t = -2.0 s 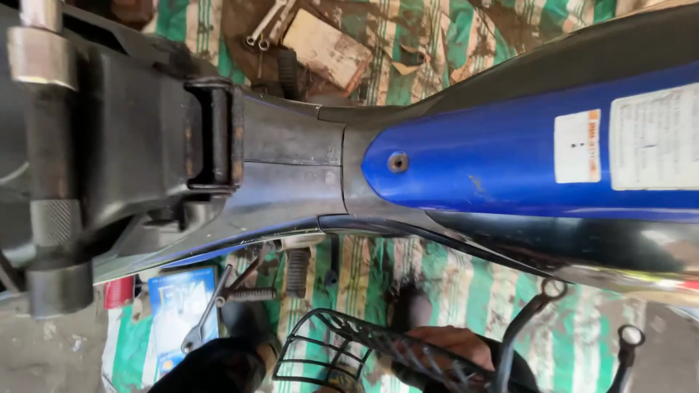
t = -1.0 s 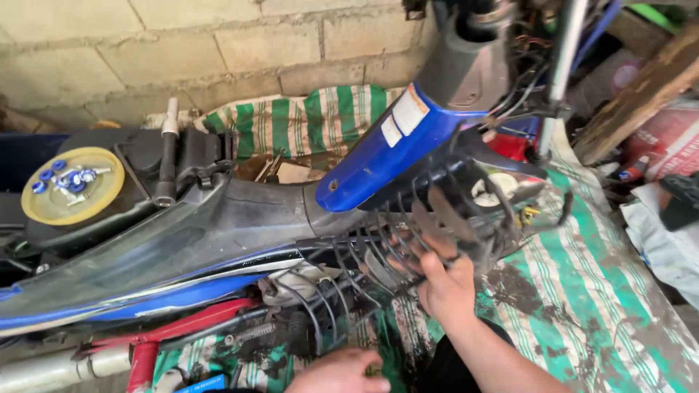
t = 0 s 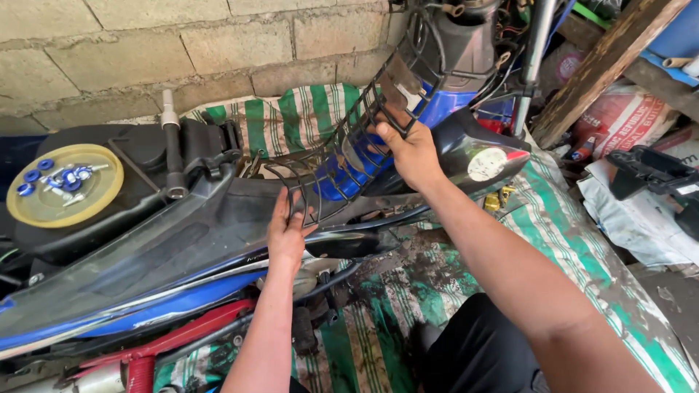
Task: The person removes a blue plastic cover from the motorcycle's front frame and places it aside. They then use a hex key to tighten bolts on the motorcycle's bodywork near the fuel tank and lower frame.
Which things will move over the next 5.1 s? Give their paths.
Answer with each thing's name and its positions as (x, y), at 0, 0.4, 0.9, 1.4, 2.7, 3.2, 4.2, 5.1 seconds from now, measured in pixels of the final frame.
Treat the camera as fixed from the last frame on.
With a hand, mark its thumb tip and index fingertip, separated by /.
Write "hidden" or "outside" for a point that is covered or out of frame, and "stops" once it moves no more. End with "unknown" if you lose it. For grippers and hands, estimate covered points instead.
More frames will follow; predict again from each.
black wire luggage rack: (355, 147) (356, 148) (363, 145) (366, 150) (368, 140) stops
bolt with blue washer: hidden hidden hidden hidden hidden hidden (127, 164) (264, 246)
left hand: (299, 215)/(283, 192) (293, 221)/(287, 199) (288, 228)/(283, 207) (283, 225)/(280, 205) (325, 230)/(308, 215) (364, 263)/(366, 248) (352, 257)/(359, 244) (263, 254)/(245, 247)
right hand: (379, 124)/(380, 109) (368, 140)/(370, 121) (368, 131)/(368, 116) (385, 165)/(386, 168) (415, 120)/(415, 116) (127, 168)/(117, 157) (135, 169)/(128, 164) (276, 245)/(264, 243)

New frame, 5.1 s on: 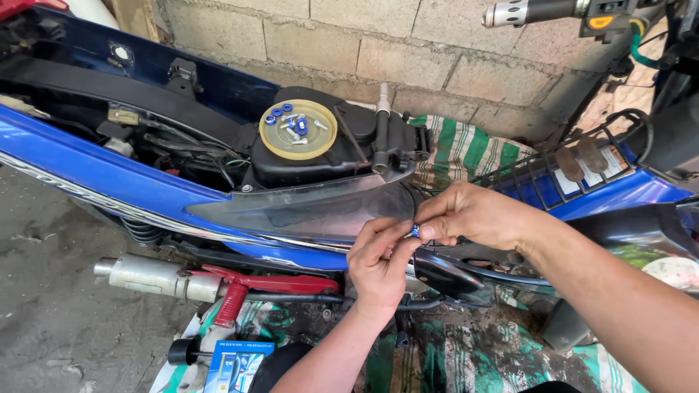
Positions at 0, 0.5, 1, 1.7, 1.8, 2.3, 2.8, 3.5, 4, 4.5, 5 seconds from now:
L-shaped hex key: (352, 133) (352, 133) (345, 114) (595, 260) (641, 290) outside (667, 253) (654, 249) (659, 253) outside outside
bolt with blue washer: (415, 231) (445, 257) (443, 261) (458, 249) (490, 256) (619, 235) (577, 226) (557, 222) (546, 225) (571, 223) (658, 192)
left hand: (418, 237)/(407, 223) (442, 249)/(439, 253) (436, 250)/(437, 255) (453, 244)/(453, 263) (485, 247)/(484, 265) (610, 234)/(607, 233) (571, 222)/(573, 219) (552, 220)/(553, 213) (541, 222)/(544, 211) (567, 218)/(566, 207) (655, 197)/(635, 195)
right hand: (421, 236)/(407, 229) (357, 134)/(367, 128) (352, 124)/(367, 122) (582, 260)/(566, 252) (615, 282)/(587, 270) outside (649, 259)/(632, 242) (624, 252)/(609, 239) (621, 252)/(603, 242) (649, 248)/(636, 236) (698, 222)/outside

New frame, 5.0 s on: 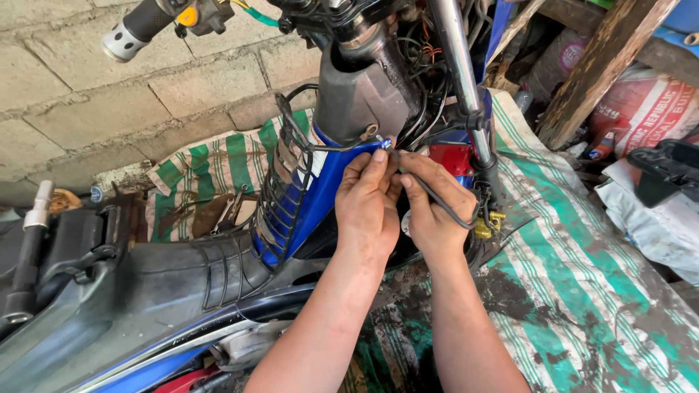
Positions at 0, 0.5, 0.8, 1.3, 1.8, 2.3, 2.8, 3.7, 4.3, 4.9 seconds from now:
black wire luggage rack: (282, 196) (282, 196) (282, 196) (266, 184) (260, 189) (253, 189) (255, 190) (254, 187) (31, 354) (31, 354)
L-shaped hex key: (435, 196) (418, 190) (417, 191) (422, 184) (414, 183) (410, 176) (412, 173) (416, 180) (413, 185) (458, 195)
bolt with blue washer: (386, 144) (376, 138) (374, 136) (373, 134) (368, 130) (366, 131) (366, 130) (368, 130) (369, 130) (377, 133)
left hand: (384, 151)/(372, 156) (375, 165)/(363, 154) (372, 175)/(361, 161) (356, 142)/(334, 134) (356, 141)/(334, 139) (356, 144)/(334, 142) (356, 143)/(336, 142) (360, 139)/(339, 139) (311, 200)/(298, 181) (266, 289)/(265, 280)
right hand: (403, 171)/(402, 158) (388, 165)/(387, 154) (387, 164)/(387, 151) (388, 156)/(386, 144) (381, 152)/(382, 142) (376, 149)/(388, 146) (372, 147)/(376, 144) (378, 153)/(387, 144) (387, 151)/(385, 142) (430, 170)/(413, 196)

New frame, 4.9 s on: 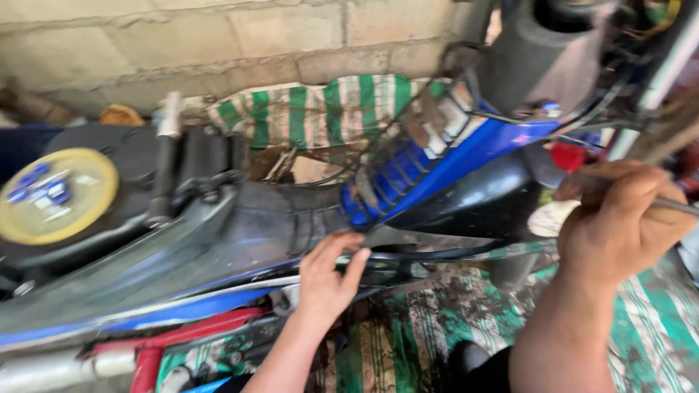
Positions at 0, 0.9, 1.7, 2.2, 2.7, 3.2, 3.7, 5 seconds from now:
L-shaped hex key: (644, 196) (299, 141) (88, 145) (95, 142) (97, 133) (88, 124) (64, 159) (95, 114)
bolt with blue washer: hidden hidden (113, 176) (108, 165) (116, 153) (119, 161) hidden (109, 154)
left hand: (365, 250)/(362, 240) (348, 248)/(357, 246) (370, 270)/(376, 269) (365, 279)/(372, 267) (372, 284)/(376, 273) (371, 285)/(375, 277) (374, 284)/(378, 278) (373, 288)/(375, 287)
right hand: (614, 162)/(573, 187) (261, 184)/(270, 172) (119, 173)/(111, 166) (115, 162)/(107, 155) (124, 150)/(113, 145) (116, 142)/(107, 140) (82, 173)/(71, 179) (119, 147)/(117, 140)

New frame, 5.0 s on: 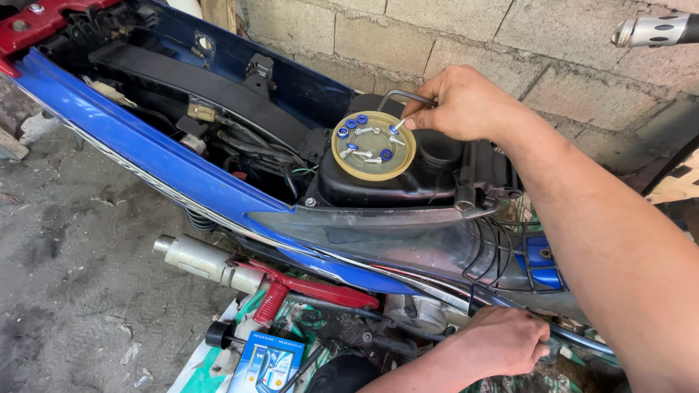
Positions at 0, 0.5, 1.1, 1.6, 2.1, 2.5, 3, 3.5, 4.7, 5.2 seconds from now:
L-shaped hex key: (407, 95) (408, 100) (411, 129) (385, 116) (376, 125) (372, 138) (365, 129) (396, 121) (409, 131) (411, 139)
bolt with blue washer: (396, 128) (398, 132) (404, 157) (403, 163) stops
left hand: (545, 351)/(536, 348) (545, 352)/(534, 351) (544, 354)/(533, 351) (543, 355)/(533, 350) (545, 355)/(529, 352) (546, 357)/(530, 352) (544, 357)/(527, 352) (544, 360)/(525, 357) stops
right hand: (408, 126)/(404, 119) (409, 126)/(403, 120) (417, 150)/(410, 146) (391, 150)/(387, 141) (392, 150)/(384, 147) (381, 162)/(384, 152) (380, 144)/(379, 138) (414, 135)/(398, 133) (422, 144)/(415, 137) (419, 165)/(417, 147)

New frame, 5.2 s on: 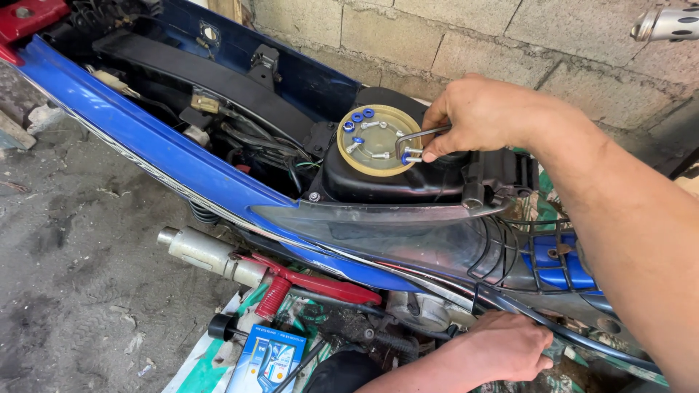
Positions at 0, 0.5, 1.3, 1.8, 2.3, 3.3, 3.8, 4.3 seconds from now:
L-shaped hex key: (421, 133) (420, 98) (392, 117) (504, 242) (612, 363) (621, 361) (619, 360) (599, 353)
blue washer: hidden (429, 125) hidden hidden hidden (576, 350) (585, 352) (572, 352)
silver bolt: (402, 134) (402, 134) (488, 182) (557, 220) (576, 372) (549, 339) (551, 351) (559, 354)
left hand: (548, 363)/(527, 358) (548, 363)/(528, 359) (548, 363)/(528, 357) (559, 310)/(557, 297) (600, 390)/(615, 362) (554, 348)/(554, 333) (555, 356)/(553, 337) (553, 355)/(550, 338)
right hand: (428, 160)/(426, 142) (435, 123)/(421, 117) (400, 133)/(397, 123) (560, 228)/(559, 220) (577, 366)/(568, 354) (579, 357)/(585, 347) (583, 354)/(592, 347) (579, 360)/(585, 345)

